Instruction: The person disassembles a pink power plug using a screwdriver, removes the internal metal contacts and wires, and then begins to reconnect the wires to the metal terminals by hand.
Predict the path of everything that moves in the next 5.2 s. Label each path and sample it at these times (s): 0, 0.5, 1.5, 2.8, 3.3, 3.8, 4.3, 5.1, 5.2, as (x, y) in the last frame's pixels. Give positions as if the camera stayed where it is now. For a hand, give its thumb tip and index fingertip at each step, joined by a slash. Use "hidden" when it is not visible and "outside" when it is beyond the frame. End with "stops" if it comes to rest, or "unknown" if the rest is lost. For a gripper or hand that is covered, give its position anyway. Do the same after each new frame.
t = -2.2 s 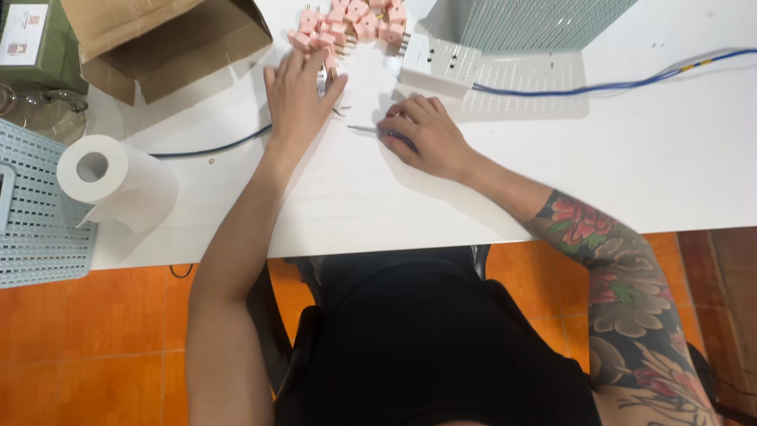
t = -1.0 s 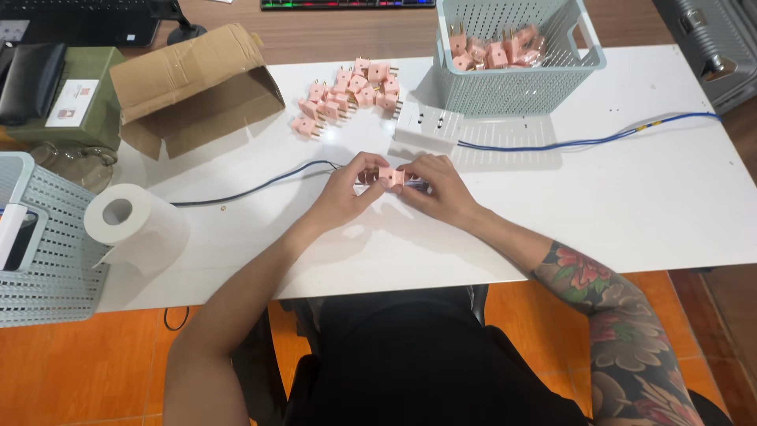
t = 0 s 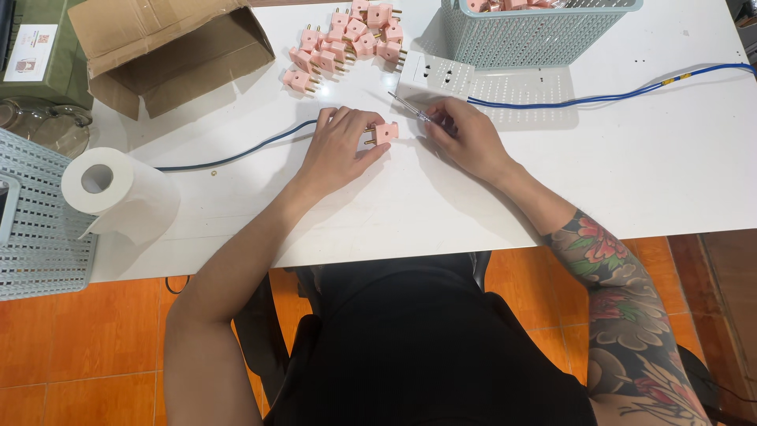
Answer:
pink power plug body with brass pins: (384, 134) (392, 143) (391, 155) stops
clear-handled tester screwdriver: (419, 114) (441, 112) (438, 101) (393, 126) (402, 131) stops
left hand: (383, 147)/(381, 124) (395, 155)/(386, 143) (400, 169)/(385, 134) (396, 167)/(389, 152) (395, 168)/(395, 151) (396, 169)/(396, 150) (395, 168)/(394, 149) (394, 163)/(392, 155) (395, 163)/(391, 156)
right hand: (427, 127)/(429, 114) (429, 113)/(438, 110) (443, 102)/(443, 80) (387, 129)/(383, 100) (408, 126)/(392, 119) (403, 148)/(394, 125) (411, 134)/(398, 119) (405, 136)/(400, 121) (412, 129)/(401, 116)

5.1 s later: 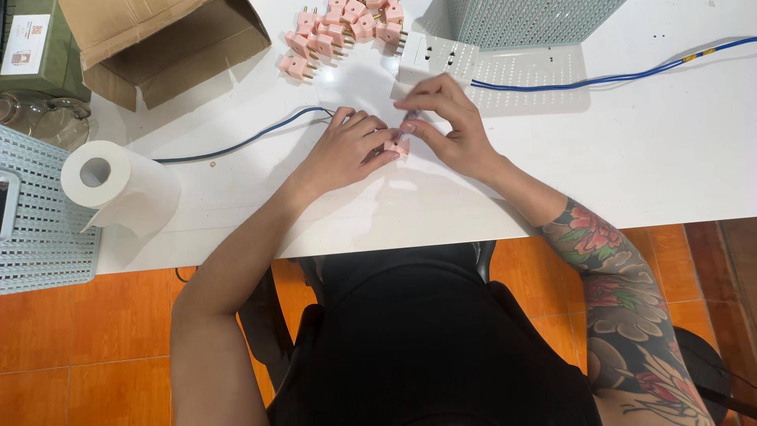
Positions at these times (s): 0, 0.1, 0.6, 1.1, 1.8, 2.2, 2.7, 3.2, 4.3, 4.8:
pink power plug body with brass pins: (395, 146) (395, 146) (396, 146) (396, 146) (395, 146) (388, 136) (388, 126) (354, 94) (356, 96) (374, 114)
clear-handled tester screwdriver: (407, 122) (406, 121) (406, 122) (404, 122) (407, 117) (443, 92) (448, 86) (431, 153) (419, 142) (438, 124)
left hand: (395, 150)/(393, 142) (396, 151)/(392, 143) (397, 157)/(396, 137) (396, 157)/(395, 138) (393, 154)/(396, 140) (386, 147)/(390, 132) (365, 121)/(386, 120) (350, 98)/(350, 83) (369, 108)/(358, 81) (383, 131)/(374, 97)
right hand: (404, 122)/(399, 106) (412, 115)/(400, 101) (404, 126)/(397, 99) (413, 119)/(398, 102) (402, 126)/(396, 94) (455, 85)/(460, 51) (443, 93)/(434, 74) (410, 150)/(390, 140) (393, 144)/(395, 135) (407, 121)/(409, 96)

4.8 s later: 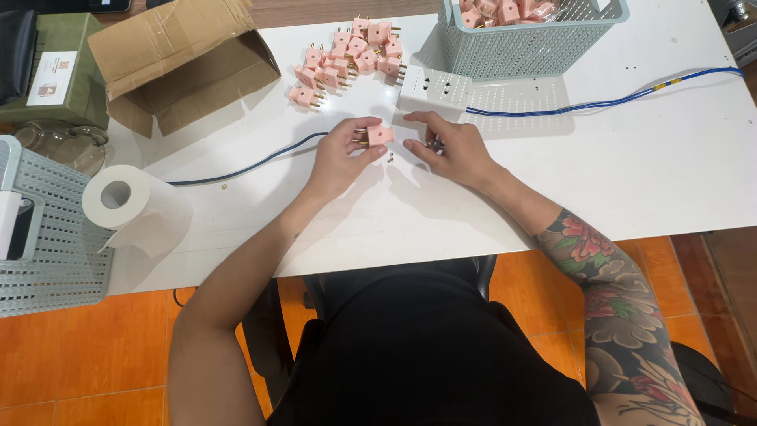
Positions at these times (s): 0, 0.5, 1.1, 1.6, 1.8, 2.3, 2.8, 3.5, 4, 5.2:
pink power plug body with brass pins: (377, 136) (394, 148) (395, 143) (396, 140) (394, 141) (395, 147) (399, 147) (396, 143) (398, 130) (363, 133)
clear-handled tester screwdriver: (436, 144) (429, 156) (432, 153) (433, 151) (433, 153) (433, 156) (435, 157) (435, 152) (438, 142) (448, 157)
pink plug cover half: hidden hidden hidden hidden hidden hidden hidden hidden (389, 142) (369, 143)
left hand: (386, 152)/(377, 121) (400, 163)/(389, 121) (517, 422)/(550, 391) outside/(585, 415) (596, 396)/(603, 360) (592, 336)/(609, 341) (427, 261)/(454, 189) (395, 155)/(394, 129) (389, 148)/(389, 119) (355, 115)/(368, 113)
right hand: (408, 142)/(409, 120) (403, 160)/(402, 144) (404, 155)/(406, 140) (405, 152)/(406, 136) (404, 154)/(406, 140) (406, 157)/(407, 142) (409, 156)/(411, 142) (402, 155)/(404, 142) (410, 137)/(405, 143) (405, 167)/(392, 159)

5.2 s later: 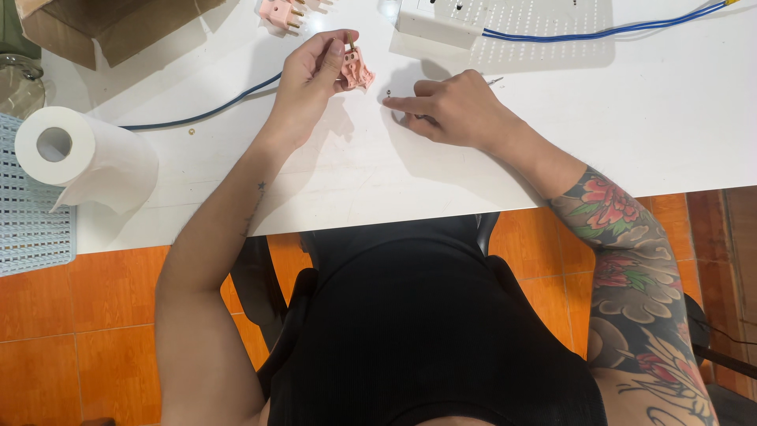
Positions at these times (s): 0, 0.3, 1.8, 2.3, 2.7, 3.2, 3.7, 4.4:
pink power plug body with brass pins: (351, 65) (353, 70) (373, 105) (380, 108) stops
clear-handled tester screwdriver: (455, 97) (459, 93) (444, 40) (408, 65) (406, 70) (402, 76) (406, 74) (410, 69)
small metal screw: (383, 102) (385, 68) stops
left hand: (340, 41)/(358, 38) (342, 45)/(346, 42) (392, 129)/(382, 87) (394, 123)/(387, 100) (398, 123)/(390, 99) (400, 126)/(391, 102) (395, 116)/(392, 95) (391, 111)/(389, 101)
right hand: (404, 110)/(388, 99) (404, 95)/(395, 84) (433, 40)/(434, 27) (416, 57)/(403, 34) (408, 69)/(398, 48) (395, 80)/(391, 40) (404, 73)/(399, 36) (412, 67)/(404, 37)

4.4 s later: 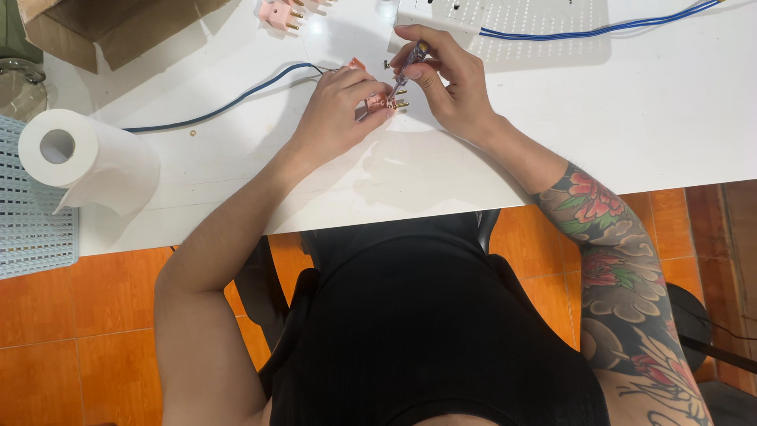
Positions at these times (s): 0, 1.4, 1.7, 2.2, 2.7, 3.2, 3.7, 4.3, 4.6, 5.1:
clear-handled tester screwdriver: (408, 66) (396, 81) (397, 80) (397, 77) (395, 78) (399, 80) (397, 69) stops
right hand: (410, 64)/(402, 34) (392, 73)/(382, 53) (391, 78)/(383, 59) (394, 82)/(380, 53) (409, 64)/(384, 47) (393, 76)/(386, 64) (391, 80)/(384, 42) (394, 77)/(386, 44) (390, 80)/(385, 38) (403, 74)/(387, 34)

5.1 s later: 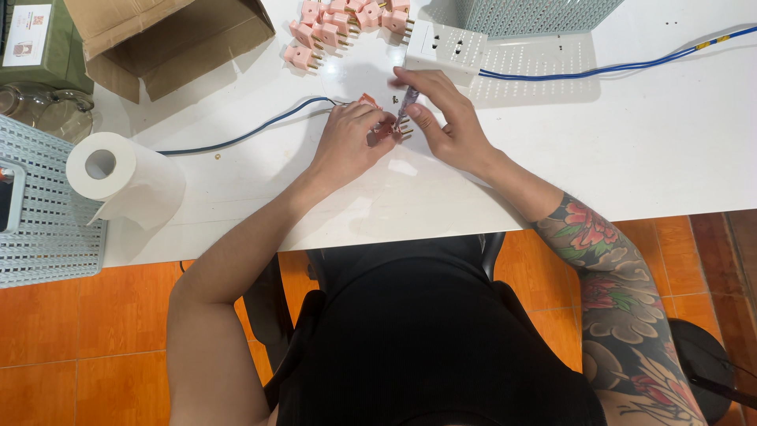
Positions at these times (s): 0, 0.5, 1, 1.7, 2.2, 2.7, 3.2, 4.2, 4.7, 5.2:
clear-handled tester screwdriver: (406, 106) (406, 103) (406, 101) (409, 102) (405, 104) (401, 104) (403, 103) (425, 82) (413, 89) (412, 94)
small pink cable clamp: hidden hidden hidden hidden hidden hidden hidden (376, 81) (387, 99) (387, 99)
left hand: (398, 133)/(389, 133) (396, 136)/(390, 132) (392, 137)/(385, 136) (395, 133)/(390, 130) (400, 138)/(391, 116) (396, 135)/(390, 130) (395, 133)/(388, 127) (377, 89)/(378, 77) (395, 137)/(381, 122) (397, 135)/(385, 122)
right hand: (410, 106)/(397, 73) (406, 106)/(396, 76) (401, 109)/(395, 68) (405, 105)/(402, 64) (408, 107)/(399, 67) (398, 113)/(397, 71) (403, 108)/(402, 66) (424, 84)/(435, 46) (414, 89)/(423, 58) (409, 97)/(415, 65)

